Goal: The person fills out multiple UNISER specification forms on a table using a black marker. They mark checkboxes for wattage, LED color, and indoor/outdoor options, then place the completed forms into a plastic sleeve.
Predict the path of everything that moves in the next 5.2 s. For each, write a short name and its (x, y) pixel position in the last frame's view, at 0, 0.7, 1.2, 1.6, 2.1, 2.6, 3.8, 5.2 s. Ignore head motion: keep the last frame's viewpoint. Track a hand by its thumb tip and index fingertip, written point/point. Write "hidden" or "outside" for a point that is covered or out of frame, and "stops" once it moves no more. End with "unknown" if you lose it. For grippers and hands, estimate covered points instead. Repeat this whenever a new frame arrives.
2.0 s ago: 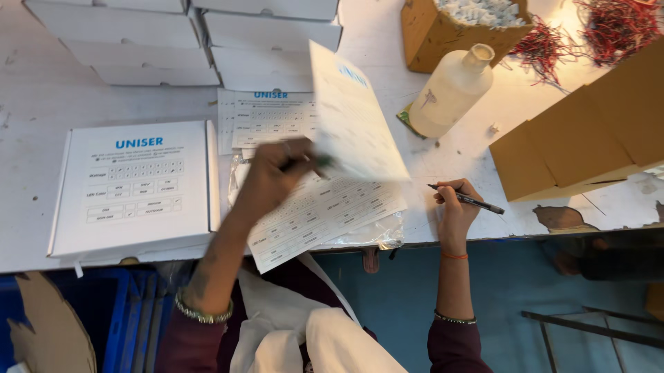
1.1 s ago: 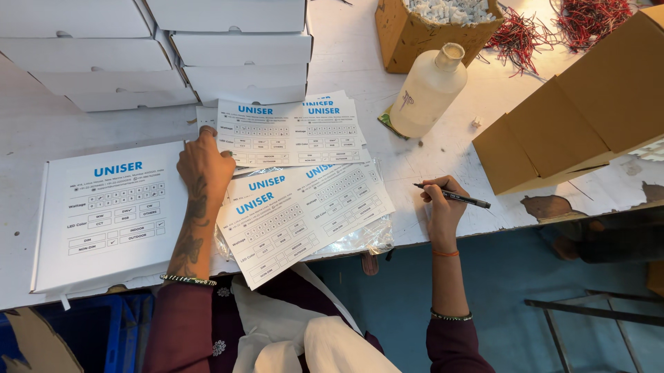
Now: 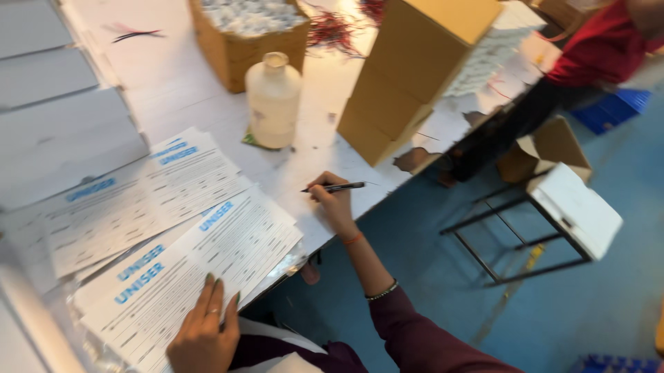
black marker: (334, 188) (317, 205) (294, 260) (274, 247) (263, 271) (262, 274) (280, 240) (248, 244)
UNISER form sheet: (195, 280) (195, 280) (180, 279) (189, 266) stops
left hand: (232, 298)/(220, 284) (237, 291)/(222, 277) (185, 330)/(176, 321) (210, 328)/(194, 318) stops
right hand: (314, 187)/(310, 189) (291, 209)/(288, 209) (264, 270)/(261, 272) (245, 258)/(242, 258) (240, 289)/(241, 289) (238, 292)/(241, 292) (257, 253)/(257, 256) (225, 262)/(227, 263)

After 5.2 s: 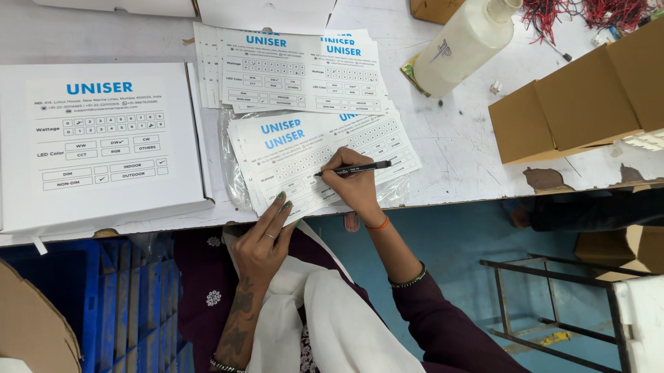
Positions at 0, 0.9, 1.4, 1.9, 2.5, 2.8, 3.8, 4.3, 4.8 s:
black marker: (354, 169) (349, 171) (354, 168) (362, 148) (360, 149) (361, 150) (362, 151) (370, 150) (329, 157)
right hand: (327, 172)/(328, 174) (323, 173)/(325, 172) (326, 169)/(328, 171) (334, 148)/(337, 152) (331, 149)/(336, 154) (333, 150)/(337, 155) (334, 154)/(340, 160) (342, 146)/(348, 155) (300, 161)/(304, 164)

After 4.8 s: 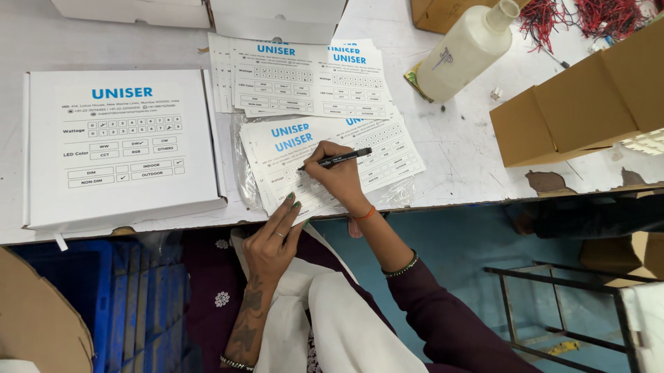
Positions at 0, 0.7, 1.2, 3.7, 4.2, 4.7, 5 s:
black marker: (335, 160) (331, 160) (355, 153) (413, 162) (418, 165) (447, 173) (438, 176)
right hand: (307, 164)/(311, 167) (303, 167)/(305, 167) (331, 153)/(331, 154) (395, 148)/(392, 155) (399, 150)/(397, 152) (424, 165)/(422, 168) (416, 170)/(414, 172)

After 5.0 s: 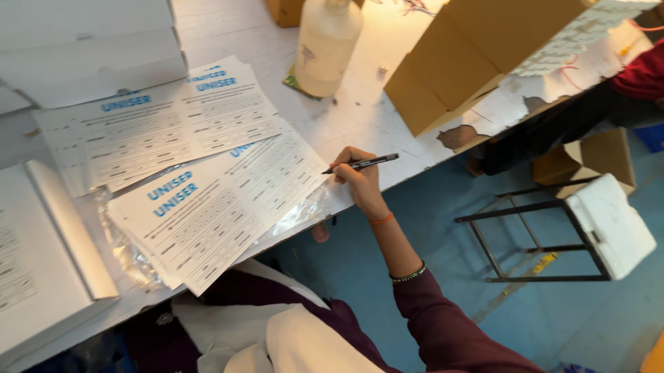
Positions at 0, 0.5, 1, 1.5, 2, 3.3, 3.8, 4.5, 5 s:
left hand: (96, 300)/(76, 283) (95, 320)/(71, 302) (319, 226)/(289, 195) (292, 242)/(276, 221) (300, 233)/(287, 216) stops

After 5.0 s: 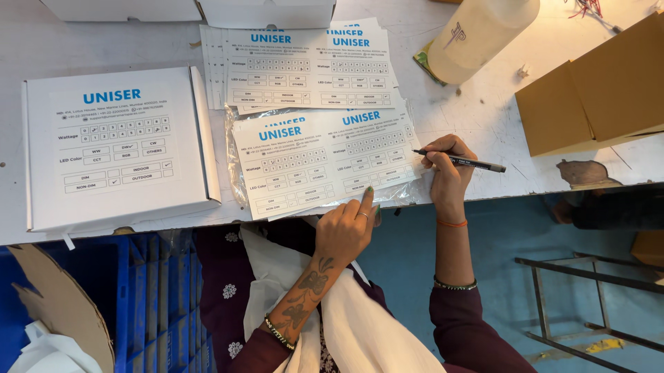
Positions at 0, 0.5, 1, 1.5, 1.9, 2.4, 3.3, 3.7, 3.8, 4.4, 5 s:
black marker: (460, 161) (461, 159) (460, 160) (463, 158) (465, 155) (466, 155) (461, 159) (460, 160) (459, 160) (457, 162) (435, 160)
left hand: (375, 209)/(370, 189) (376, 209)/(370, 188) (376, 209)/(370, 189) (379, 207)/(373, 187) (381, 206)/(374, 186) (381, 206)/(375, 187) (378, 209)/(372, 188) (377, 210)/(372, 189) (377, 210)/(372, 189) (403, 208)/(396, 183) (404, 208)/(396, 183)
right hand: (433, 154)/(430, 152) (434, 154)/(431, 152) (433, 154)/(430, 152) (436, 151)/(434, 148) (438, 147)/(435, 148) (438, 147)/(435, 149) (436, 153)/(433, 151) (434, 154)/(430, 153) (433, 155)/(429, 154) (431, 156)/(426, 154) (407, 161)/(406, 161)

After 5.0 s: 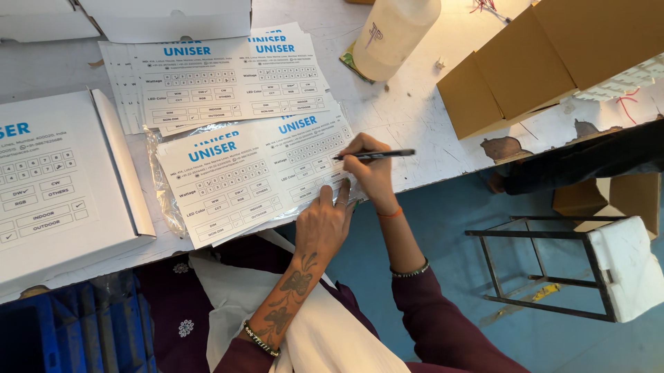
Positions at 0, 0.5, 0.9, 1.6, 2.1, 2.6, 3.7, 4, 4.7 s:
black marker: (375, 154) (364, 154) (363, 156) (395, 168) (390, 168) (396, 167) (362, 187) (362, 186) (380, 134)
left hand: (353, 204)/(343, 182) (353, 205)/(343, 185) (353, 205)/(343, 186) (353, 205)/(344, 183) (352, 206)/(344, 183) (353, 205)/(345, 183) (310, 217)/(309, 201) stops
right hand: (349, 159)/(348, 159) (335, 160)/(336, 158) (336, 159)/(336, 159) (369, 168)/(367, 169) (364, 170)/(364, 170) (371, 165)/(368, 165) (335, 189)/(336, 190) (336, 187)/(336, 188) (353, 135)/(354, 140)

